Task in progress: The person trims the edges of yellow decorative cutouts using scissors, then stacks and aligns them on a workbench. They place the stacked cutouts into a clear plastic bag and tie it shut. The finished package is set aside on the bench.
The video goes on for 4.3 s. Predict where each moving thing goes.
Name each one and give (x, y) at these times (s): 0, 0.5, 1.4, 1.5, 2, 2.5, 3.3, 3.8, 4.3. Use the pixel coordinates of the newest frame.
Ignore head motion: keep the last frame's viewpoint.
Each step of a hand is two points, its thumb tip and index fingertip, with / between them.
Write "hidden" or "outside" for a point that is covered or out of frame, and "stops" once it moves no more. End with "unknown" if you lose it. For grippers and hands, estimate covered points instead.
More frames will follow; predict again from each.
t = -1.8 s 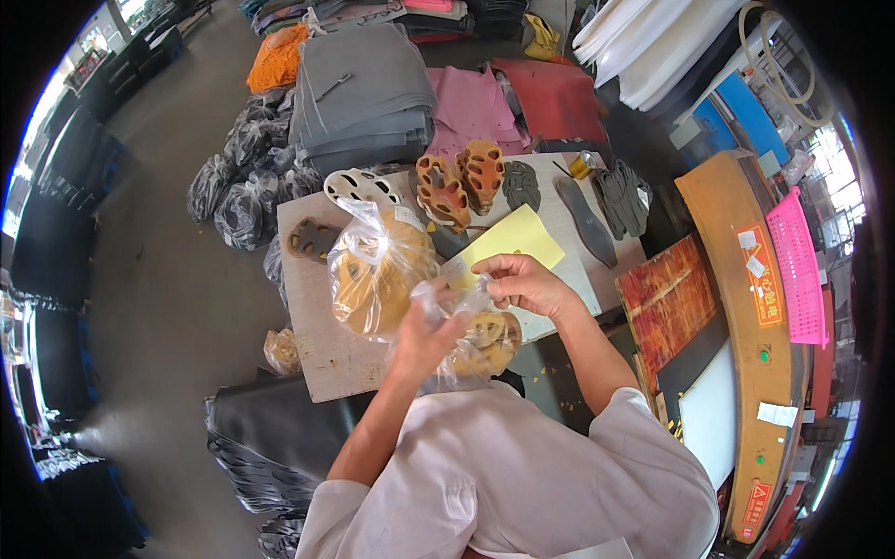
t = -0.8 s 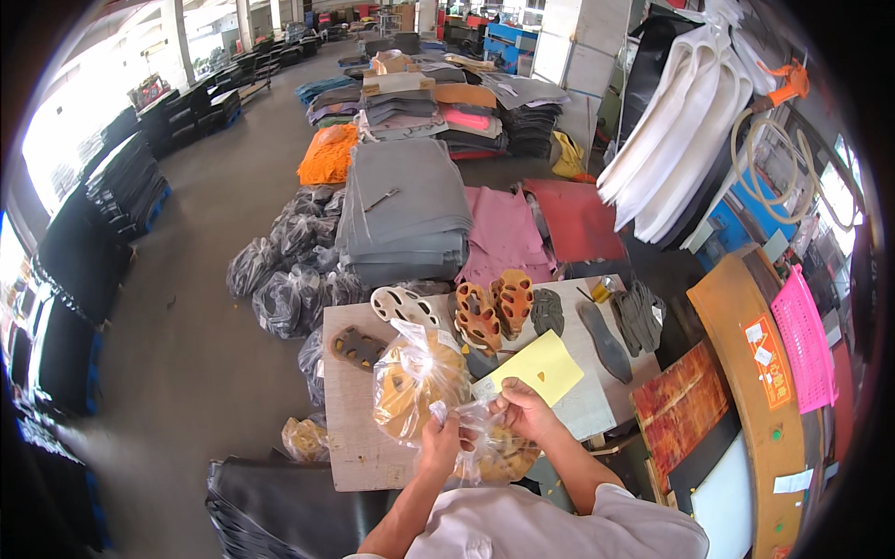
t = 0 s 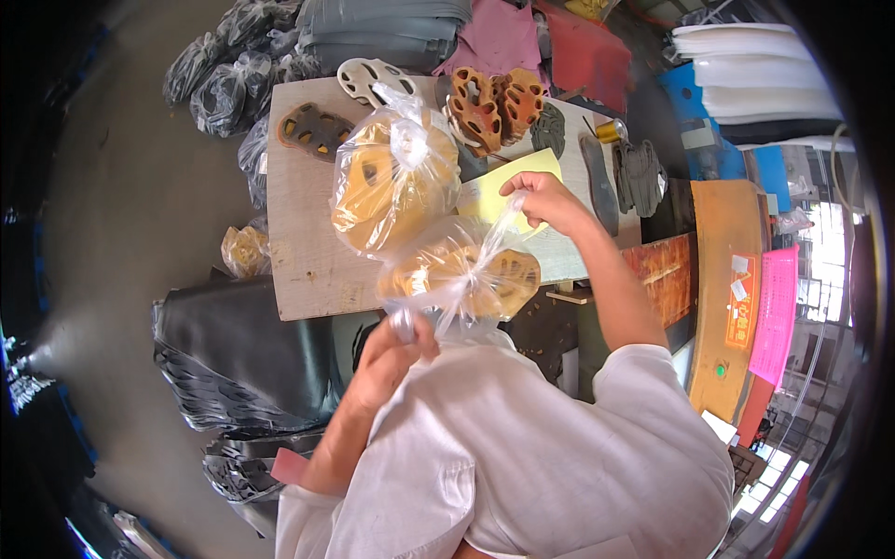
clear plastic bag of yellow cutouts: (461, 278) (470, 266) (509, 295) (511, 303) (466, 374) (385, 347) (453, 224) (379, 274) (383, 252)
labeled clear bag of yellow cutouts: (396, 182) (396, 182) (396, 182) (396, 182) (398, 189) (466, 207) (478, 255) (496, 235) (485, 250)
left hand: (421, 346)/(433, 342) (486, 285)/(485, 272) (501, 378)/(517, 383) (513, 415)/(525, 418) (495, 512)/(503, 502) (363, 456)/(393, 449) (382, 292)/(388, 254) (233, 270)/(265, 263) (362, 270)/(397, 272)
right hand: (507, 205)/(502, 195) (503, 274)/(498, 268) (515, 260)/(499, 267) (501, 266)/(489, 265) (414, 163)/(404, 145) (474, 169)/(484, 168) (462, 232)/(463, 233) (524, 257)/(528, 246) (525, 242)/(527, 233)

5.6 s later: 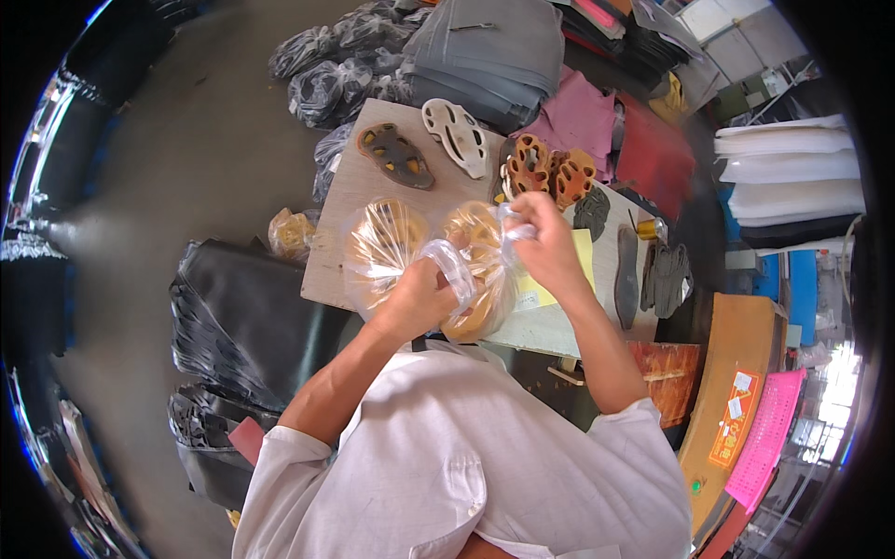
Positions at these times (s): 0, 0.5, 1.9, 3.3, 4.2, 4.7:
clear plastic bag of yellow cutouts: (385, 252) (385, 249) (385, 254) (391, 235) (399, 248) (389, 218)
labeled clear bag of yellow cutouts: (477, 273) (473, 276) (477, 278) (460, 236) (471, 244) (469, 256)
left hand: (474, 285)/(463, 244) (476, 238)/(492, 229) (454, 259)/(449, 254) (419, 289)/(405, 304) (436, 317)/(423, 338) (451, 254)/(451, 238)
right hand: (509, 227)/(513, 207) (497, 223)/(488, 192) (496, 210)/(485, 197) (498, 259)/(519, 248) (474, 225)/(497, 219) (469, 259)/(467, 243)

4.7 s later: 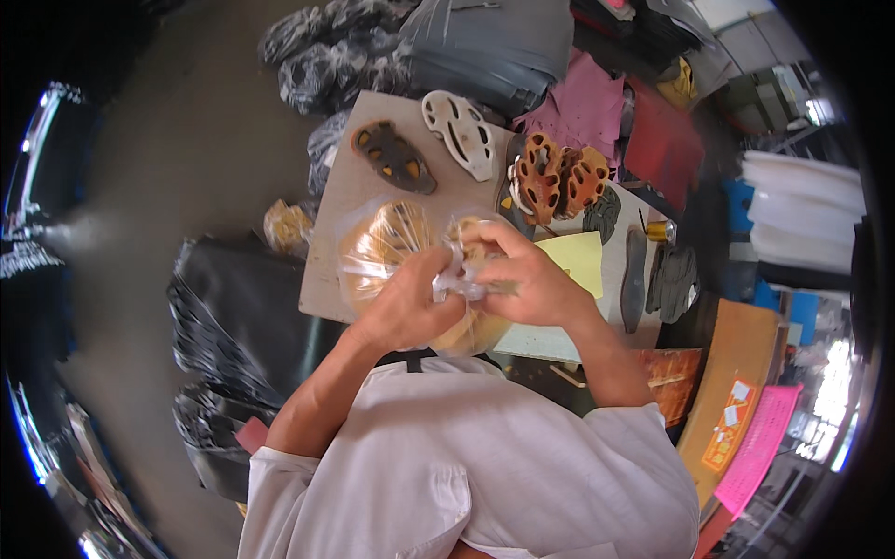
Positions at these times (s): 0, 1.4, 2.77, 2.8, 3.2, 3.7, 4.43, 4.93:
clear plastic bag of yellow cutouts: (387, 252) (388, 285) (391, 305) (393, 307) (368, 291) (321, 304) (168, 223) (284, 213)
labeled clear bag of yellow cutouts: (475, 293) (486, 287) (471, 276) (473, 279) (464, 272) (423, 329) (215, 234) (325, 225)
left hand: (457, 291)/(457, 270) (411, 232)/(406, 202) (462, 276)/(472, 258) (466, 279)/(476, 261) (384, 235)/(392, 241) (354, 353)/(354, 383) (181, 256)/(175, 277) (290, 247)/(293, 251)
right hand: (476, 297)/(474, 281) (461, 270)/(455, 258) (443, 380)/(441, 373) (445, 381)/(443, 375) (475, 430)/(475, 424) (480, 351)/(464, 336) (297, 356)/(294, 369) (378, 389)/(374, 393)

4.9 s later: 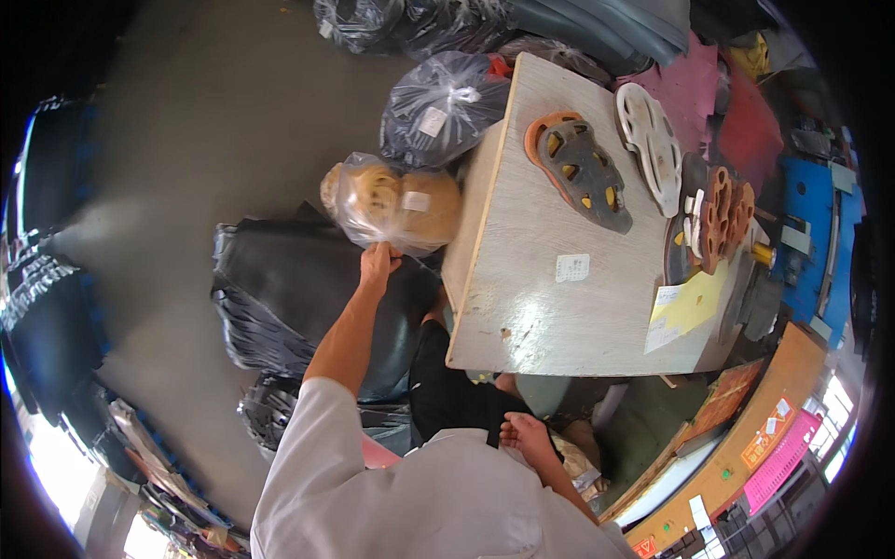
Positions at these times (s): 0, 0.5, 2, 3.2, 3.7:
left hand: (381, 242)/(386, 246) (383, 263)/(382, 265) (547, 446)/(543, 443) (512, 504)/(513, 501) outside
right hand: (515, 415)/(507, 416) (506, 425)/(498, 425) (458, 485)/(454, 480) (414, 516)/(417, 515) (399, 542)/(402, 540)

